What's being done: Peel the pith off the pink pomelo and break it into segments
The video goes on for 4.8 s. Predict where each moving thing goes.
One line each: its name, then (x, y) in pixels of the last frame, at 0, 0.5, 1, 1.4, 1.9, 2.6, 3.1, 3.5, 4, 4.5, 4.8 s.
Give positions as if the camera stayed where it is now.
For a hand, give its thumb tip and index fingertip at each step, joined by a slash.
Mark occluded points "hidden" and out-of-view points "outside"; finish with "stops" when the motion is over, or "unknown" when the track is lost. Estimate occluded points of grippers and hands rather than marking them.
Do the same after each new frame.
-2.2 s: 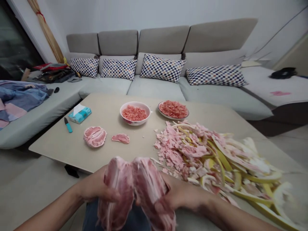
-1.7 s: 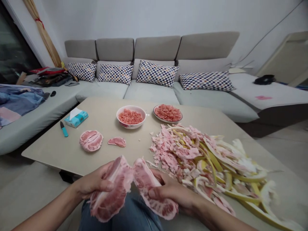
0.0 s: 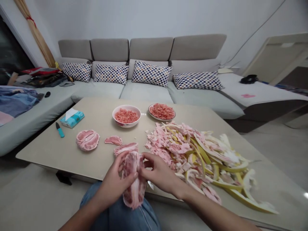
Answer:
pink pomelo wedge with pith: (133, 180) (129, 178) (128, 177) (123, 171) (126, 172) (129, 179) (131, 178) (131, 177) (131, 177) (130, 181) (129, 179)
left hand: (138, 174)/(131, 153) (134, 179)/(133, 160) (134, 175)/(134, 160) (130, 170)/(126, 156) (129, 171)/(125, 156) (136, 180)/(133, 156) unknown
right hand: (140, 170)/(135, 166) (136, 171)/(136, 168) (134, 161)/(138, 163) (134, 155)/(128, 150) (141, 152)/(136, 154) (141, 156)/(139, 156) (158, 144)/(157, 146) (160, 152)/(156, 143) (141, 166)/(137, 161) (139, 169)/(140, 166) (138, 171)/(136, 163)

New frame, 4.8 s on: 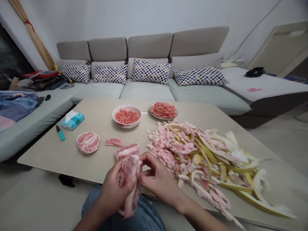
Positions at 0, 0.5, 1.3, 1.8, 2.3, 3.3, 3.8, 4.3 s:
pink pomelo wedge with pith: (130, 184) (129, 184) (119, 158) (112, 160) (112, 148) (106, 169) (113, 152) (113, 160)
small pink pomelo segment: hidden hidden hidden hidden hidden (125, 167) (128, 154) (132, 159)
left hand: (134, 175)/(133, 163) (133, 178)/(132, 164) (120, 159)/(116, 149) (115, 161)/(109, 151) (120, 147)/(114, 137) (110, 163)/(109, 162) (122, 153)/(117, 147) (115, 154)/(120, 149)
right hand: (138, 176)/(137, 167) (139, 168)/(138, 167) (121, 147)/(117, 152) (116, 159)/(114, 152) (120, 150)/(114, 144) (120, 171)/(121, 157) (122, 159)/(122, 146) (127, 165)/(128, 170)

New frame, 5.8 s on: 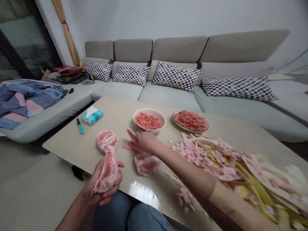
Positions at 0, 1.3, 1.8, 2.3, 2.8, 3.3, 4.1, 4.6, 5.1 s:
pink pomelo wedge with pith: (107, 172) (155, 188) (187, 188) (162, 170) (173, 167) (188, 174) (189, 178) (190, 181) (190, 172)
left hand: (105, 158)/(123, 164) (158, 192)/(153, 163) (188, 176)/(192, 159) (163, 158)/(171, 156) (170, 155)/(166, 148) (176, 159)/(172, 153) (204, 201)/(174, 158) (201, 199)/(177, 162) (186, 183)/(181, 163)
right hand: (131, 142)/(136, 138) (178, 206)/(176, 215) (240, 206)/(219, 197) (205, 172)/(197, 162) (177, 190)/(174, 144) (194, 173)/(187, 162) (205, 197)/(187, 152) (202, 182)/(190, 155) (194, 183)/(190, 151)

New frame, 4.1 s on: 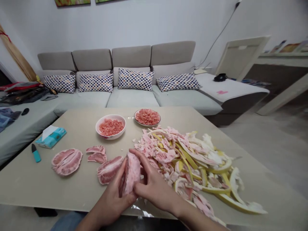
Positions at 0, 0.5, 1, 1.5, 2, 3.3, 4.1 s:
pink pomelo wedge with pith: (131, 175) (131, 177) (135, 168) (137, 168) (135, 165) (135, 163) (131, 172)
flat pink pomelo segment: hidden hidden hidden hidden hidden (121, 169) (116, 175)
left hand: (137, 191)/(126, 158) (137, 190)/(128, 161) (131, 179)/(130, 162) (130, 180)/(132, 161) (132, 177)/(131, 157) (129, 167)/(128, 159) (121, 167)/(123, 161)
right hand: (137, 187)/(129, 152) (135, 175)/(130, 154) (135, 177)/(135, 149) (137, 175)/(135, 150) (135, 174)/(133, 147) (135, 170)/(137, 145) (129, 170)/(130, 165)

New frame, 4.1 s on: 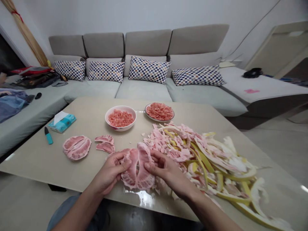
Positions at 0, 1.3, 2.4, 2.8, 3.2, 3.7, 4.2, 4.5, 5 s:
thick pink pomelo chunk: (119, 161) (119, 161) (119, 161) (119, 161) (119, 161) (119, 161) (120, 160) (123, 160) (132, 170)
pink pomelo wedge with pith: (144, 167) (143, 163) (139, 164) (133, 161) (106, 139) (103, 137) stops
flat pink pomelo segment: (130, 169) (93, 146) (101, 149) stops
left hand: (134, 161)/(134, 155) (98, 144)/(92, 144) (142, 178)/(143, 157) (126, 164)/(130, 158) (97, 142)/(103, 137) (95, 141)/(99, 134) (121, 166)/(119, 152) (120, 160)/(117, 147) (132, 172)/(128, 153)
right hand: (143, 166)/(142, 160) (143, 157)/(144, 151) (141, 165)/(136, 154) (145, 161)/(146, 164) (143, 168)/(139, 170) (142, 170)/(137, 171) (143, 174)/(136, 171) (141, 173)/(137, 159) (133, 176)/(132, 159)

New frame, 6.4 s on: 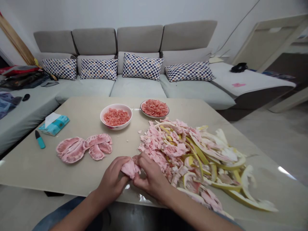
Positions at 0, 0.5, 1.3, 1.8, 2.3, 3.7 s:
thick pink pomelo chunk: (130, 169) (132, 172) (134, 174) (124, 168) (123, 168) (131, 163)
left hand: (127, 174)/(132, 162) (126, 174)/(130, 164) (125, 178)/(133, 173) (116, 166)/(114, 152) (119, 151)/(116, 146) (139, 165)/(126, 147)
right hand: (137, 173)/(136, 171) (136, 177)/(129, 157) (139, 176)/(131, 156) (133, 175)/(127, 156) (136, 182)/(129, 158) (141, 168)/(137, 157)

